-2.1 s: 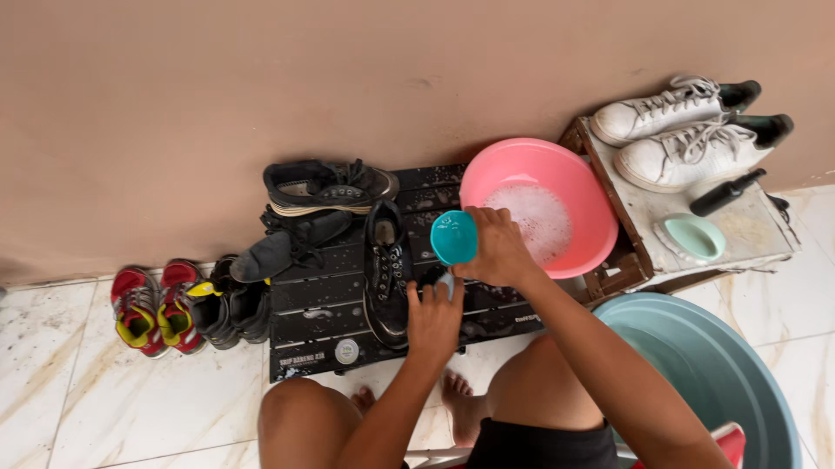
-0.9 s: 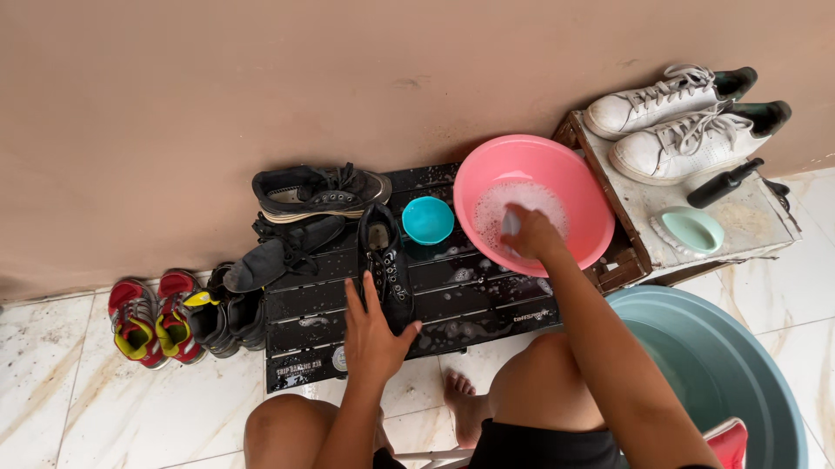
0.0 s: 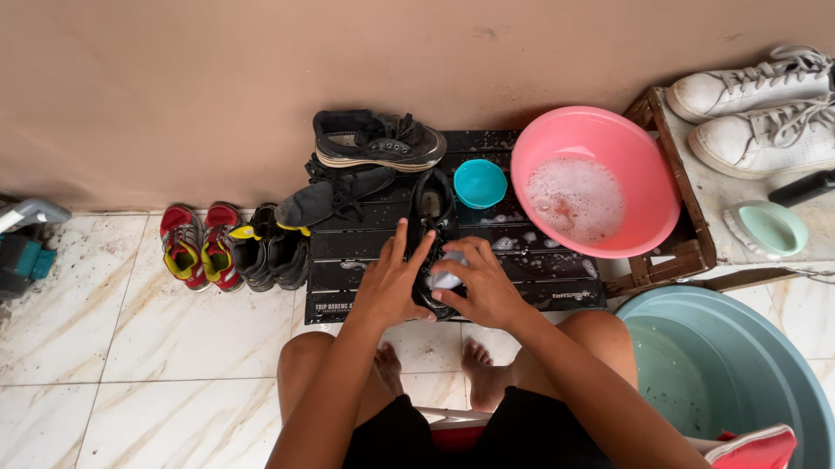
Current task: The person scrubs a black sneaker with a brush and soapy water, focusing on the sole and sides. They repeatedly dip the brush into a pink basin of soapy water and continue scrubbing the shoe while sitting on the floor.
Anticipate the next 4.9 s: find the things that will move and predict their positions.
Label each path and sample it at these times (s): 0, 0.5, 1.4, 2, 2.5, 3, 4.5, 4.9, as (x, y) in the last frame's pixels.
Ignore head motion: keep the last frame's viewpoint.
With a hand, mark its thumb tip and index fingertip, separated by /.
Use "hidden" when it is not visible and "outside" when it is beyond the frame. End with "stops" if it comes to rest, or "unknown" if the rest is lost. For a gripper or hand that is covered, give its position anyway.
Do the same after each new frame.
pale blue scrub brush: (447, 271) (442, 293) (455, 278) (448, 289) (461, 269) (467, 259) (457, 268) (457, 246)
left hand: (432, 321)/(431, 231) (439, 329)/(437, 239) (432, 282)/(419, 224) (422, 258)/(403, 206) (437, 248)/(424, 224) (442, 264)/(449, 263) (416, 244)/(411, 251) (421, 250)/(420, 232)
right hand: (438, 293)/(433, 272) (433, 316)/(427, 298) (449, 291)/(451, 283) (439, 316)/(441, 300) (452, 292)/(444, 260) (459, 264)/(465, 244) (442, 254)/(457, 259) (450, 261)/(463, 252)

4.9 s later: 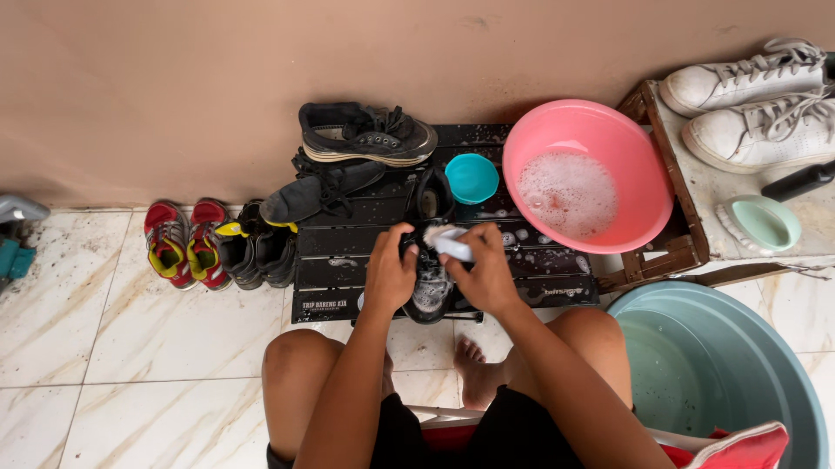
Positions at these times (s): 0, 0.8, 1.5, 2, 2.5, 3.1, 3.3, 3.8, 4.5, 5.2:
pale blue scrub brush: (449, 244) (455, 241) (426, 264) (444, 220) (430, 228) (428, 269) (433, 258) (437, 253) (457, 255) (437, 274)
black sneaker without laces: (428, 250) (430, 250) (426, 245) (428, 248) (426, 250) (426, 247) (424, 243) (427, 241) (436, 235) (436, 229)
left hand: (412, 247)/(411, 229) (428, 234)/(429, 229) (407, 235)/(412, 221) (406, 233)/(414, 225) (404, 231)/(416, 222) (406, 231)/(419, 221) (406, 232)/(418, 222) (406, 225)/(419, 215) (440, 232)/(430, 221) (423, 232)/(422, 239)
right hand: (442, 259)/(455, 249) (445, 258)/(455, 246) (411, 280)/(424, 269) (428, 230)/(449, 222) (412, 238)/(433, 232) (411, 288)/(424, 277) (420, 303)/(424, 290) (436, 275)/(427, 263) (452, 266)/(461, 251) (423, 289)/(433, 278)

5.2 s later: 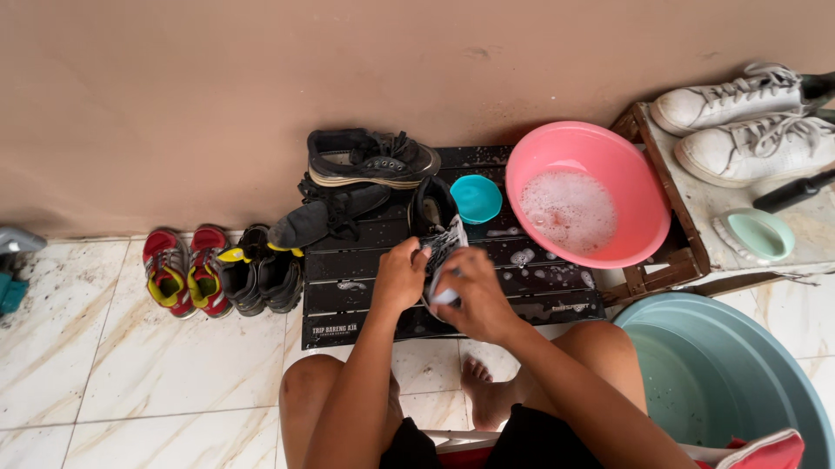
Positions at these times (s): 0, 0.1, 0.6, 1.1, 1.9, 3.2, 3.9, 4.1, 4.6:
pale blue scrub brush: (444, 293) (453, 272) (451, 243) (504, 235) (446, 306) (485, 290) (474, 299) (469, 303) (444, 300)
left hand: (427, 252)/(426, 259) (426, 251)/(425, 259) (419, 248)/(422, 243) (440, 308)/(452, 300) (442, 318)/(440, 292) (434, 303)/(433, 289) (429, 303)/(432, 289) (429, 304)/(429, 291) (441, 312)/(441, 290)
right hand: (430, 309)/(440, 297) (440, 285)/(449, 276) (438, 249)/(447, 245) (491, 236)/(501, 230) (435, 323)/(438, 308) (478, 300)/(485, 291) (462, 310)/(471, 301) (456, 319)/(466, 305) (434, 316)/(438, 299)

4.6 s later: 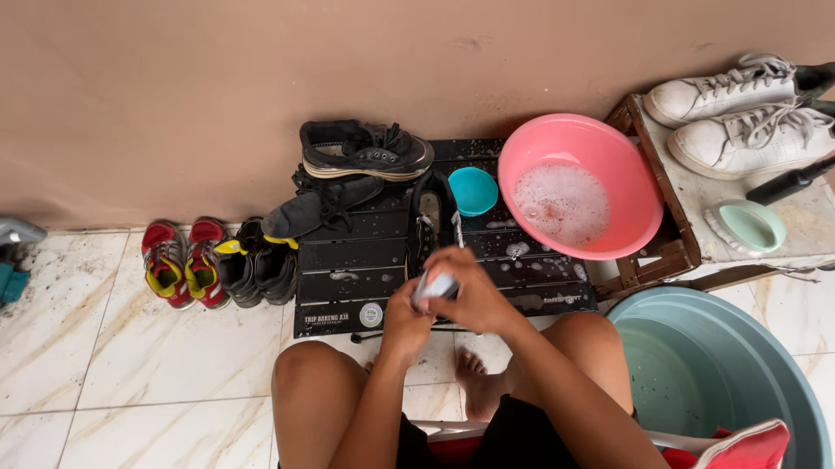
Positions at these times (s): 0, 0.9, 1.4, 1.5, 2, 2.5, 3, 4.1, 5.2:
pale blue scrub brush: (434, 288) (541, 216) (444, 262) (437, 273) (458, 272) (480, 282) (480, 285) (488, 288) (452, 314)
left hand: (434, 302)/(434, 280) (431, 307)/(425, 277) (442, 303)/(437, 273) (442, 306)/(436, 277) (439, 303)/(436, 272) (440, 297)/(431, 274) (438, 295)/(430, 274) (433, 276)/(432, 257) (435, 240)/(425, 214)
right hand: (424, 304)/(429, 287) (533, 207)/(538, 207) (431, 282)/(433, 266) (435, 280)/(433, 266) (450, 283)/(461, 270) (469, 288)/(479, 281) (466, 296)/(480, 285) (479, 295)/(481, 276) (431, 298)/(432, 249)

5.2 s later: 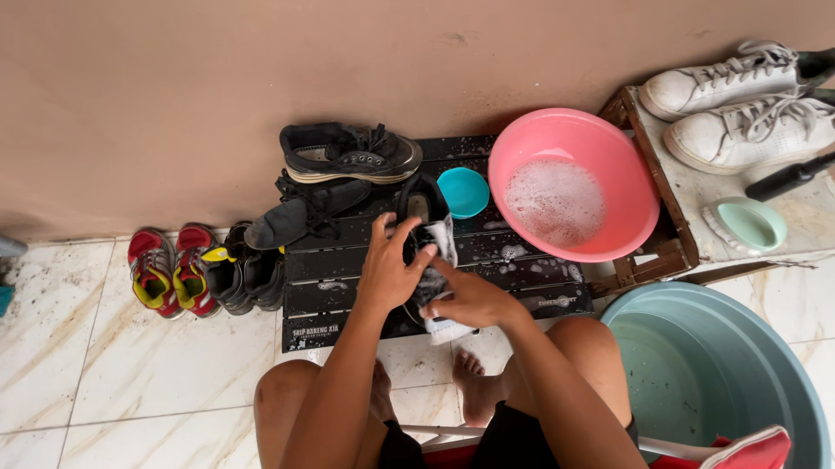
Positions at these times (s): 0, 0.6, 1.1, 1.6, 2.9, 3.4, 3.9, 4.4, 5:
pale blue scrub brush: (447, 326) (471, 279) (457, 278) (449, 271) (455, 281) (463, 294) (463, 294) (450, 291) (427, 316)
left hand: (428, 250)/(416, 223) (418, 246)/(411, 232) (445, 252)/(429, 251) (424, 251)/(421, 251) (427, 340)/(411, 262) (413, 340)/(413, 261) (424, 338)/(410, 262) (417, 342)/(417, 259) (413, 340)/(415, 262)
right hand: (425, 311)/(425, 258) (460, 284)/(470, 277) (441, 282)/(452, 275) (436, 280)/(446, 269) (446, 295)/(453, 286) (457, 304)/(466, 298) (454, 304)/(466, 299) (435, 306)/(444, 275) (420, 330)/(417, 305)

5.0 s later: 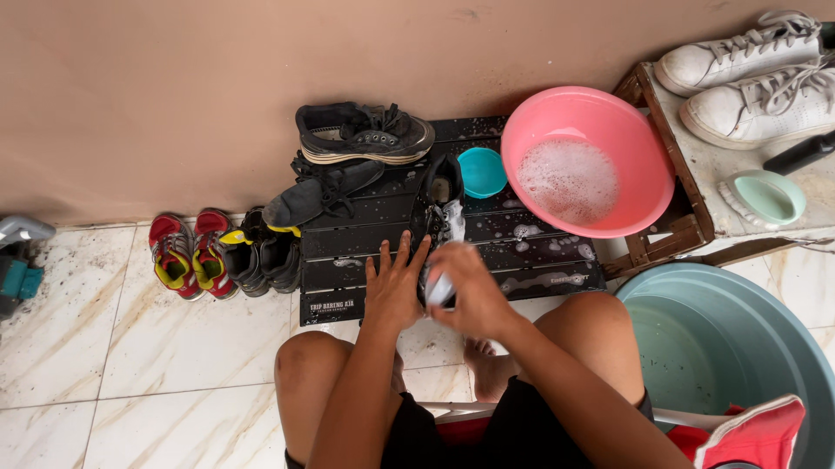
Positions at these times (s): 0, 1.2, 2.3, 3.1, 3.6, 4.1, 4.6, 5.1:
pale blue scrub brush: (438, 289) (464, 268) (467, 259) (523, 198) (567, 180) (434, 225) (460, 218) (453, 245)
black sneaker without laces: (440, 231) (435, 228) (436, 231) (434, 235) (420, 234) (414, 251) (426, 247) (431, 245)
left hand: (424, 314)/(427, 238) (430, 306)/(416, 235) (438, 287)/(421, 236) (431, 230)/(429, 230) (400, 226)/(395, 223) (378, 228)/(376, 227) (411, 245)/(402, 227) (430, 272)/(411, 211)
right hand: (431, 302)/(429, 278) (450, 283)/(468, 268) (454, 270)/(463, 258) (509, 207)/(531, 202) (546, 183)/(565, 175) (424, 238)/(424, 203) (445, 236)/(451, 212) (441, 267)/(440, 242)

